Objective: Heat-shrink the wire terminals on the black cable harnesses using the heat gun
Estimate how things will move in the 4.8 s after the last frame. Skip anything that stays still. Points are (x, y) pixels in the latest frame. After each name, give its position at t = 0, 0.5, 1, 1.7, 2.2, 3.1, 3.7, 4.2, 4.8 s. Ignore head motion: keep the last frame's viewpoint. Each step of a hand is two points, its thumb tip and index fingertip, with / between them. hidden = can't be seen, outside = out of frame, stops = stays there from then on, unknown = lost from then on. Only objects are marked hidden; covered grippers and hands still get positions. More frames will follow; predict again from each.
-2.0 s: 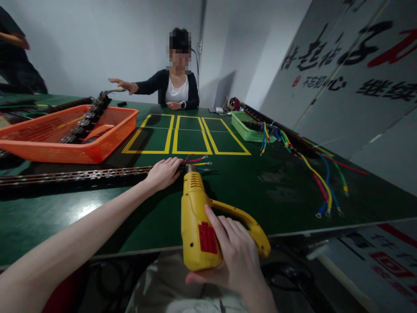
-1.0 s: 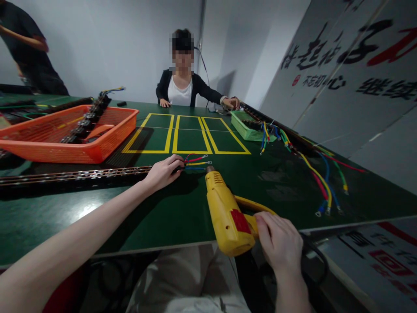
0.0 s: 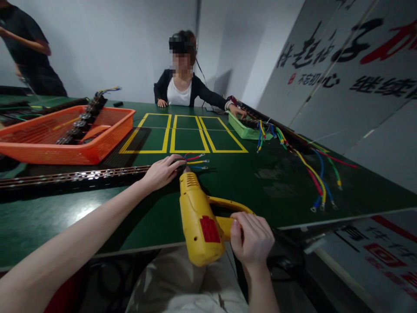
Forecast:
yellow heat gun: (202, 220) (221, 213) (221, 213) (203, 214) (198, 214) (225, 211) (200, 217) (203, 217) (211, 216)
left hand: (177, 171)/(187, 163) (178, 171)/(190, 159) (187, 188)/(188, 187) (182, 174)/(185, 172) (180, 171)/(176, 161) (180, 169)/(175, 163) (180, 168)/(176, 162) (184, 176)/(179, 161) (176, 175)/(179, 160)
right hand: (235, 219)/(231, 221) (254, 214)/(248, 215) (253, 214)/(247, 216) (234, 217)/(231, 218) (230, 217)/(227, 218) (255, 213)/(251, 216) (232, 217)/(229, 220) (235, 218)/(232, 220) (244, 217)/(239, 219)

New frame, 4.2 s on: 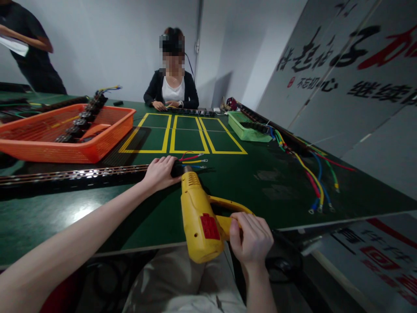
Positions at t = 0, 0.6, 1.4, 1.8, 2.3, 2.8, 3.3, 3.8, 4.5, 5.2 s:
yellow heat gun: (202, 217) (210, 216) (205, 217) (200, 219) (204, 220) (212, 219) (220, 216) (200, 214) (214, 217) (212, 216)
left hand: (183, 176)/(178, 161) (176, 175)/(178, 160) (172, 171)/(180, 158) (168, 171)/(175, 159) (167, 170)/(174, 159) (168, 171)/(174, 160) (172, 173)/(177, 159) (177, 174)/(178, 158) (173, 173)/(177, 157) (170, 171)/(178, 157)
right hand: (233, 219)/(230, 220) (242, 218)/(238, 220) (237, 220)/(233, 221) (233, 223)/(228, 222) (236, 222)/(233, 222) (244, 219)/(239, 220) (253, 217)/(247, 218) (232, 218)/(229, 220) (246, 219)/(240, 220) (245, 222)/(239, 222)

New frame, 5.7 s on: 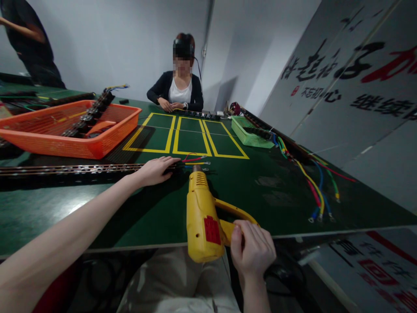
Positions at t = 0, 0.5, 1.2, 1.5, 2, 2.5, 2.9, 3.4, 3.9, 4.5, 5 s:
yellow heat gun: (205, 218) (212, 220) (216, 218) (204, 219) (195, 217) (217, 218) (215, 216) (195, 218) (196, 220) (215, 220) (200, 220)
left hand: (170, 173)/(180, 159) (171, 173)/(180, 159) (174, 171)/(180, 159) (175, 172)/(181, 159) (175, 171)/(180, 158) (174, 172)/(180, 159) (177, 173)/(181, 159) (184, 172)/(181, 160) (183, 173)/(180, 161) (186, 184)/(189, 183) (182, 172)/(186, 166)
right hand: (237, 227)/(233, 226) (245, 225)/(239, 226) (249, 226)/(244, 227) (236, 226)/(232, 228) (228, 223)/(225, 224) (249, 223)/(243, 224) (247, 224)/(242, 225) (229, 225)/(225, 226) (229, 227)/(226, 225) (249, 226)/(243, 226) (234, 228)/(230, 228)

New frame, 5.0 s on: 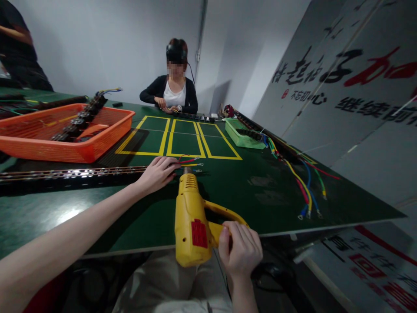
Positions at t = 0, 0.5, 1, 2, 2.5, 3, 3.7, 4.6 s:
yellow heat gun: (193, 221) (196, 223) (212, 219) (193, 222) (214, 215) (194, 219) (206, 216) (190, 220)
right hand: (226, 227)/(222, 227) (229, 226)/(225, 226) (244, 227)/(238, 225) (227, 224)/(223, 225) (245, 221)/(240, 222) (227, 225)/(223, 225) (238, 221)/(232, 222) (224, 226)/(220, 226)

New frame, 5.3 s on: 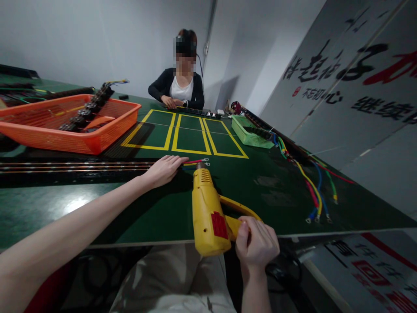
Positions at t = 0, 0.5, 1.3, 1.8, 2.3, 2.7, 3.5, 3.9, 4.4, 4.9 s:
yellow heat gun: (211, 214) (215, 211) (198, 221) (218, 211) (207, 215) (196, 220) (219, 210) (204, 215) (196, 218) (213, 214)
right hand: (244, 221)/(238, 221) (247, 222)/(241, 222) (233, 228)/(227, 227) (251, 221)/(244, 221) (240, 225)/(234, 224) (231, 228)/(226, 227) (254, 221)/(246, 219) (241, 227)/(232, 223) (232, 228)/(226, 225) (245, 223)/(239, 222)

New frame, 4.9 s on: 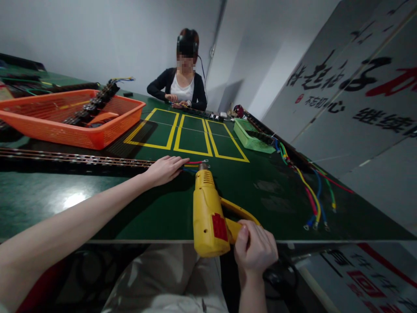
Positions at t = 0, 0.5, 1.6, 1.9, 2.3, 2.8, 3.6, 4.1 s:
yellow heat gun: (212, 215) (203, 216) (218, 213) (216, 210) (200, 214) (175, 220) (203, 206) (179, 216)
left hand: (181, 170)/(189, 159) (183, 172)/(188, 158) (181, 171)/(182, 162) stops
right hand: (244, 226)/(237, 224) (235, 227)/(229, 226) (235, 231)/(237, 215) (206, 256)/(225, 196) (186, 250)/(215, 200) (166, 254)/(190, 202) (189, 240)/(218, 196) (167, 253)/(195, 202)

